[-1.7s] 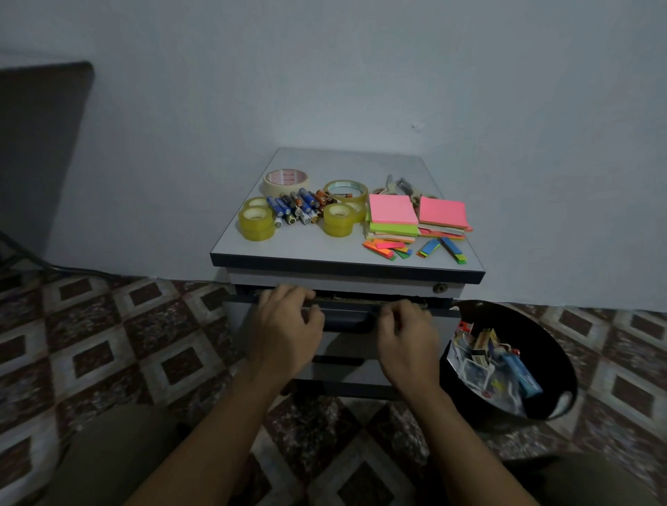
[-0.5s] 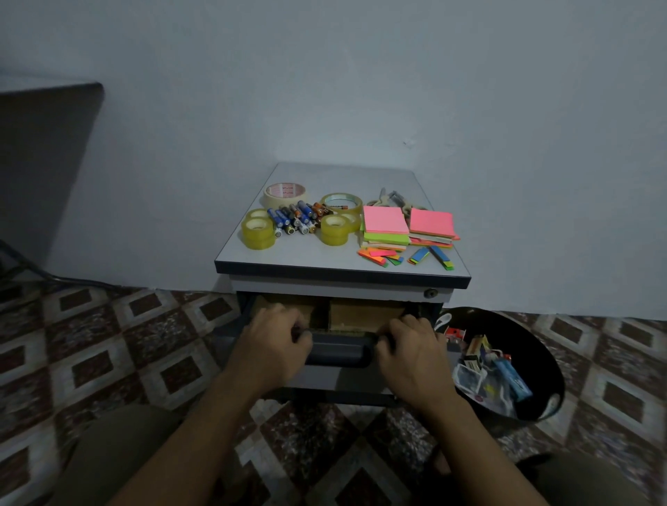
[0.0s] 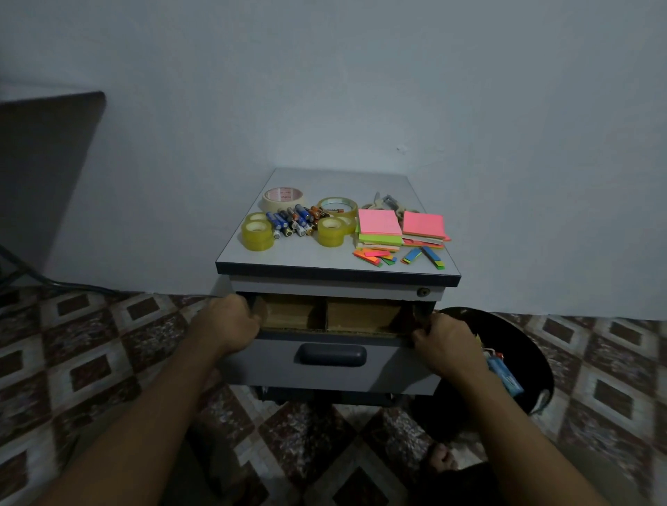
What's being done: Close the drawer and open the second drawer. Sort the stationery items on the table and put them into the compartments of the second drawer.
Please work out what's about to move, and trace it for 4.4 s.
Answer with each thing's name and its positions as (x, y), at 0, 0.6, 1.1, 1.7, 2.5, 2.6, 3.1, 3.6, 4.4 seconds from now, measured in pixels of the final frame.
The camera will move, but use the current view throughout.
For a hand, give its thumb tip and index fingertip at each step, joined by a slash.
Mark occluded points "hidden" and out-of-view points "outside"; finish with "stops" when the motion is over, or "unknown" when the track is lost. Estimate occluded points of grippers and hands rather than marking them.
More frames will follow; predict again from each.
gray drawer with cardboard compartments: (331, 336) (330, 352) (327, 374) (325, 380) (323, 387) (323, 387) (325, 382) stops
left hand: (254, 313)/(244, 327) (251, 318)/(240, 325) (244, 346)/(228, 349) (255, 330)/(234, 341) (245, 356)/(232, 365) (244, 358)/(230, 364) (252, 350)/(245, 334) (268, 334)/(260, 336) (313, 242)/(311, 234)
right hand: (419, 329)/(426, 334) (417, 330)/(425, 327) (414, 359)/(426, 360) (412, 355)/(422, 337) (419, 386)/(431, 361) (420, 385)/(433, 360) (412, 383)/(432, 343) (401, 369)/(415, 333) (359, 240)/(357, 240)

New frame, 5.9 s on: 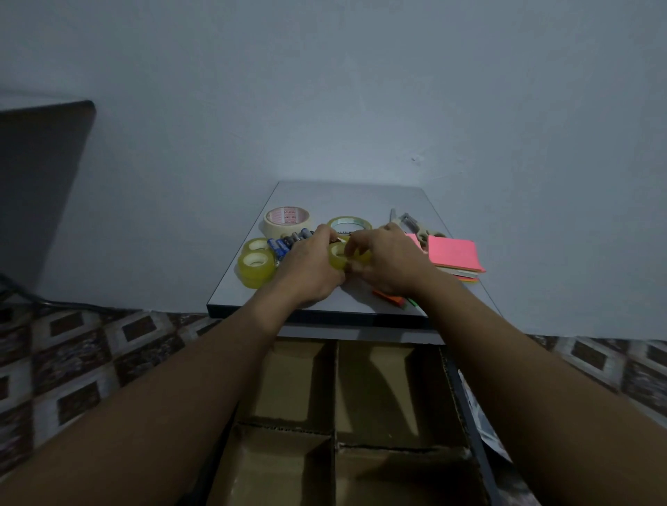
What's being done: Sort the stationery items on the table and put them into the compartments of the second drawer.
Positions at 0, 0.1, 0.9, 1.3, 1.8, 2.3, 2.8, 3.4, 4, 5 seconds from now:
small yellowish tape roll: (340, 262) (338, 262) (346, 307) (360, 353) (372, 376) hidden hidden (360, 376) (360, 368) (360, 368)
small yellowish tape roll: (354, 252) (354, 253) (383, 293) (409, 339) (414, 374) (399, 370) (397, 375) (395, 382) (395, 372) (396, 368)
left hand: (344, 273)/(339, 237) (343, 274)/(338, 234) (357, 321)/(346, 302) (370, 368)/(362, 356) (382, 389)/(377, 382) (365, 377)/(361, 376) (352, 383)/(348, 382) (368, 414)/(356, 409) (358, 422)/(357, 385) (379, 408)/(365, 396)
right hand: (344, 264)/(346, 251) (344, 264)/(346, 252) (388, 302)/(392, 298) (415, 351)/(417, 342) (418, 384)/(423, 371) (402, 380)/(402, 363) (412, 385)/(415, 382) (408, 402)/(409, 401) (411, 410)/(417, 409) (401, 400)/(411, 400)

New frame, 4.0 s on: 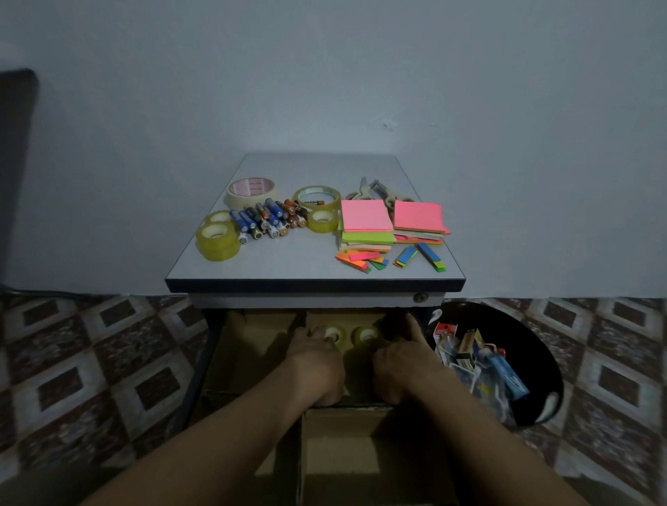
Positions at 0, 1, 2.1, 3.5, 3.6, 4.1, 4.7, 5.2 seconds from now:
left hand: (329, 386)/(330, 352) (346, 370)/(334, 360) (300, 270)/(301, 256) (256, 235)/(247, 204) (256, 234)/(247, 204) (255, 231)/(250, 200) stops
right hand: (379, 371)/(386, 370) (369, 362)/(380, 362) (335, 282)/(328, 277) (287, 215)/(279, 192) (285, 215)/(277, 195) (281, 216)/(276, 200) (287, 211)/(275, 201) (289, 208)/(290, 204)

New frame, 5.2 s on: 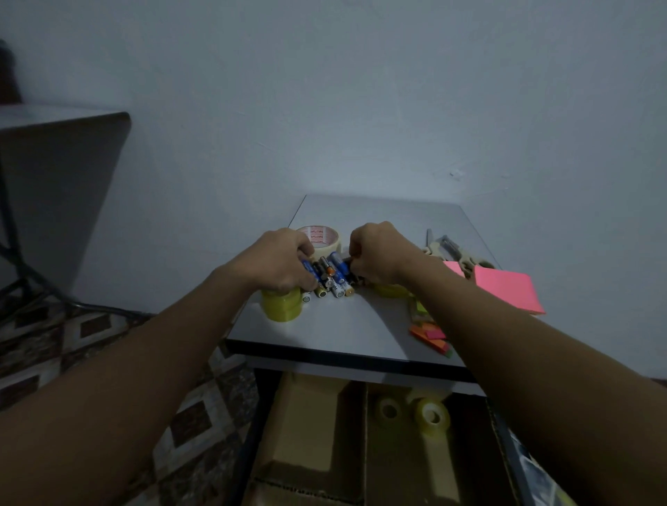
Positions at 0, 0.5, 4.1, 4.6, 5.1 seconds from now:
right hand: (354, 263)/(355, 259) (358, 255)/(362, 248) outside outside outside

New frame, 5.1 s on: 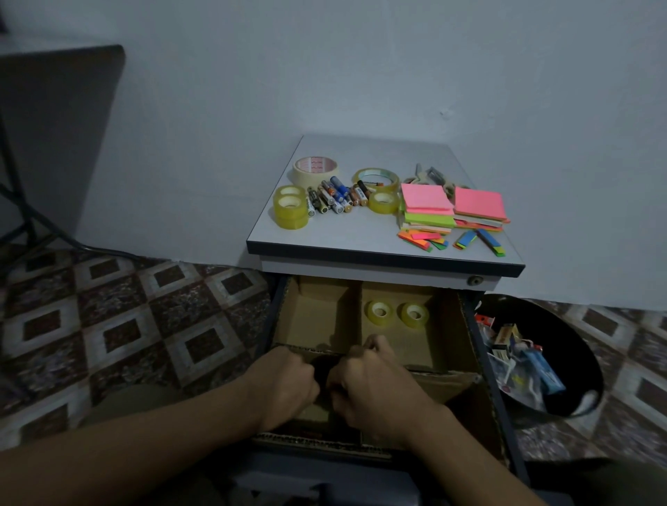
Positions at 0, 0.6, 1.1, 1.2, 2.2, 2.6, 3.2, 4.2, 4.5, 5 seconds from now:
bunch of blue batteries: hidden (301, 389) (288, 381) stops
left hand: (302, 376)/(291, 380) (296, 367)/(288, 372) (287, 313)/(267, 323) (290, 315)/(272, 325) (290, 324)/(294, 303) (290, 325)/(296, 304) (305, 288)/(303, 286) (320, 194)/(316, 177) (329, 204)/(324, 173) (320, 209)/(320, 180)
right hand: (327, 388)/(331, 391) (332, 387)/(322, 386) (332, 417)/(323, 403) (334, 419)/(322, 407) (295, 396)/(295, 389) (293, 396)/(295, 390) (322, 345)/(317, 346) (372, 192)/(370, 198) (351, 178)/(353, 178) (325, 188)/(346, 181)

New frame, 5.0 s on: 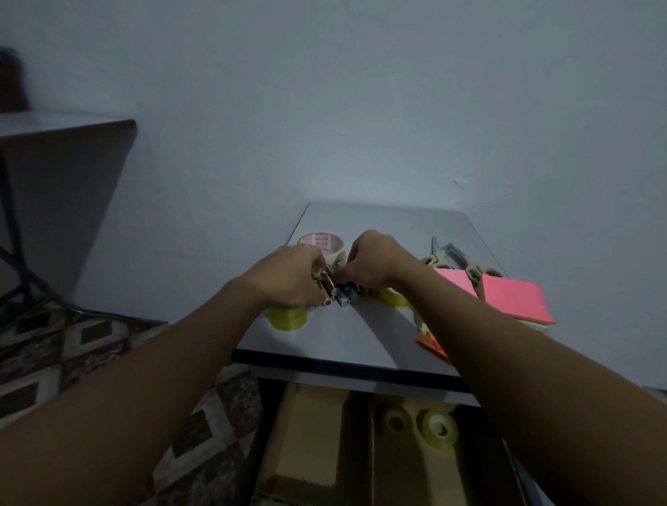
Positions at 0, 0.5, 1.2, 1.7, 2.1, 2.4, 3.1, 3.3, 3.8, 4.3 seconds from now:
bunch of black and gold batteries: (326, 284) (326, 283) (325, 282) (325, 282) (328, 282) (328, 278) (316, 280) (309, 309) (265, 476) (258, 498)
bunch of blue and black batteries: (347, 286) (347, 287) (344, 288) (343, 289) (345, 289) (347, 285) (356, 279) (357, 297) outside outside
left hand: (322, 301)/(324, 265) (326, 297)/(324, 266) (332, 299)/(325, 280) (329, 304)/(328, 278) (336, 302)/(330, 276) (335, 298)/(329, 275) (334, 298)/(320, 273) (328, 332)/(313, 304) (283, 504)/(281, 460) outside/(279, 475)
right hand: (329, 276)/(353, 264) (336, 276)/(356, 270) (342, 280)/(354, 275) (334, 277)/(352, 268) (331, 277)/(352, 267) (336, 269)/(359, 265) (348, 276)/(366, 284) (358, 301)/(367, 311) outside/(326, 500) outside

